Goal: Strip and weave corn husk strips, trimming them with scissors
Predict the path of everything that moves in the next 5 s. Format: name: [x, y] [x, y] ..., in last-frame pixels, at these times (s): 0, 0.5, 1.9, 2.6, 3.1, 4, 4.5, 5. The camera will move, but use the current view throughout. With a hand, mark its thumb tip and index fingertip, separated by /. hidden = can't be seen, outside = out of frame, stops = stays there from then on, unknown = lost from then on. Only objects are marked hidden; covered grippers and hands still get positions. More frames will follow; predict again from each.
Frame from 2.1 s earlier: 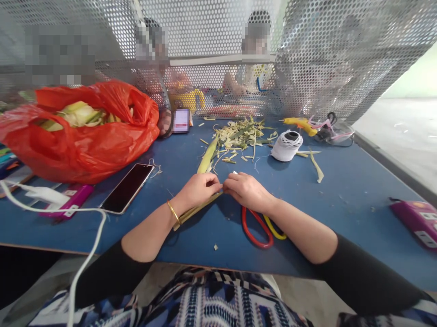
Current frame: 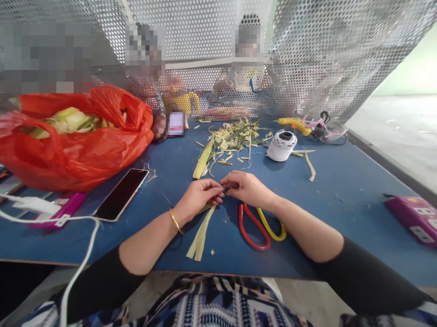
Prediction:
bundle of corn husk strips: [206, 224] [205, 223] [207, 220] [201, 218] [202, 224] [203, 219] [203, 217] [202, 211]
left hand: [229, 189]/[222, 192] [225, 187]/[220, 188] [214, 187]/[222, 185] [216, 182]/[218, 186] [224, 189]/[226, 193] [221, 182]/[222, 187] [220, 181]/[220, 185] [214, 184]/[214, 187]
right hand: [229, 192]/[219, 189] [227, 187]/[225, 191] [225, 187]/[216, 183] [227, 185]/[220, 189] [227, 186]/[221, 192] [220, 189]/[215, 189] [223, 183]/[220, 186] [231, 182]/[228, 187]

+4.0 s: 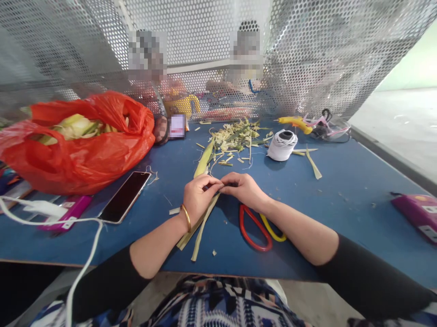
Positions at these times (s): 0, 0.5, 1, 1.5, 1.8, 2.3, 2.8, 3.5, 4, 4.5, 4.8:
bundle of corn husk strips: [203, 220] [204, 218] [203, 212] [201, 214] [204, 214] [206, 219] [207, 224] [211, 228] [210, 227] [210, 221] [210, 221]
left hand: [221, 183]/[223, 188] [220, 182]/[221, 186] [214, 185]/[215, 188] [212, 184]/[211, 190] [214, 184]/[214, 185] [216, 181]/[214, 186] [225, 190]/[220, 189] [229, 196]/[220, 195] [229, 190]/[217, 191] [226, 188]/[215, 188] [225, 191]/[215, 189]
right hand: [220, 190]/[216, 190] [223, 184]/[221, 187] [231, 183]/[228, 187] [222, 186]/[222, 188] [222, 187]/[222, 188] [223, 188]/[224, 189] [222, 191]/[223, 192] [225, 192]/[218, 190] [223, 187]/[224, 192] [221, 192]/[223, 196] [225, 187]/[215, 180]

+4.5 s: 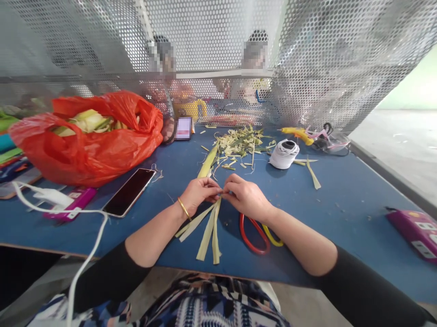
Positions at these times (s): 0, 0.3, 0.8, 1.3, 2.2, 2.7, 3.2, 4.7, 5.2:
bundle of corn husk strips: [210, 222] [211, 221] [202, 219] [202, 223] [206, 218] [206, 219] [206, 219] [207, 212] [208, 218]
left hand: [228, 191]/[217, 190] [227, 194]/[218, 191] [220, 192]/[220, 192] [218, 187]/[218, 189] [221, 186]/[217, 188] [224, 186]/[217, 189] [225, 187]/[217, 188] [222, 181]/[213, 184] [225, 181]/[214, 184]
right hand: [223, 194]/[225, 199] [228, 189]/[218, 182] [228, 192]/[218, 187] [223, 190]/[218, 187] [226, 186]/[225, 187] [223, 188]/[221, 191] [225, 185]/[225, 188] [220, 190]/[224, 193] [223, 188]/[227, 191]

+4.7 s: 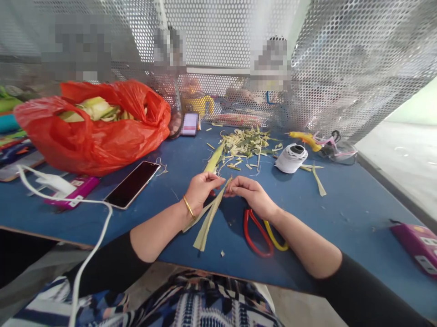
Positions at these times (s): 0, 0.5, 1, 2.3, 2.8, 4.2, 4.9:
bundle of corn husk strips: [212, 211] [214, 216] [213, 217] [219, 222] [217, 225] [211, 218] [210, 217]
left hand: [230, 180]/[220, 183] [233, 180]/[221, 183] [232, 182]/[221, 183] [240, 196]/[231, 193] [239, 193]/[230, 192] [229, 177]/[221, 174] [237, 186]/[228, 187]
right hand: [228, 190]/[231, 193] [230, 188]/[234, 191] [230, 191]/[233, 194] [231, 187]/[227, 183] [232, 191]/[226, 191] [227, 191]/[229, 195] [227, 190]/[228, 194]

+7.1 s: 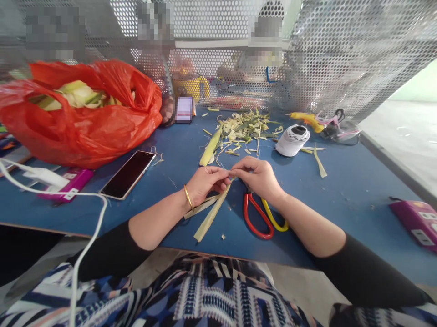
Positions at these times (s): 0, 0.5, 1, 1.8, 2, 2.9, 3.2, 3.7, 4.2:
left hand: [236, 174]/[230, 180] [233, 176]/[227, 173] [234, 175]/[227, 173] [226, 170]/[225, 172] [229, 170]/[225, 173] [229, 169]/[223, 171] [229, 170]/[224, 172] [230, 172]/[222, 173] [228, 168]/[224, 171]
right hand: [230, 171]/[231, 176] [228, 173]/[230, 177] [225, 173]/[229, 169] [227, 174]/[226, 172] [227, 176]/[227, 174] [228, 174]/[227, 171] [227, 174]/[228, 175] [230, 171]/[234, 173] [238, 167]/[239, 168]

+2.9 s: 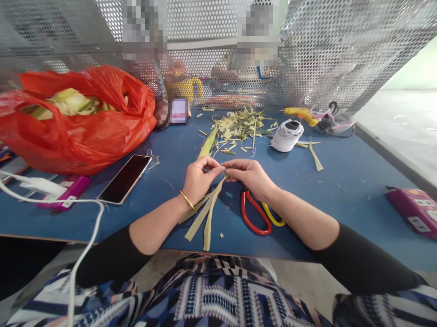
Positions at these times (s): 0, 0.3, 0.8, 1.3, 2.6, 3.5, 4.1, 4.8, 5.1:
bundle of corn husk strips: [207, 209] [207, 208] [208, 204] [208, 199] [219, 202] [215, 177] [215, 184] [200, 150] [198, 148]
scissors with red and yellow handles: [257, 204] [257, 204] [257, 204] [257, 204] [257, 204] [257, 204] [257, 204] [255, 200] [250, 189]
left hand: [224, 168]/[219, 170] [225, 169]/[220, 171] [226, 170]/[218, 172] [224, 166]/[219, 170] [215, 163]/[211, 166] [239, 153]/[237, 158] [238, 156]/[224, 161] [215, 138]/[207, 140] [213, 137]/[206, 141]
right hand: [223, 173]/[222, 169] [222, 173]/[223, 173] [225, 169]/[229, 171] [233, 165]/[234, 166] [225, 168]/[229, 171] [244, 144]/[245, 152] [229, 165]/[228, 172] [256, 201]/[254, 190] [259, 194]/[252, 186]

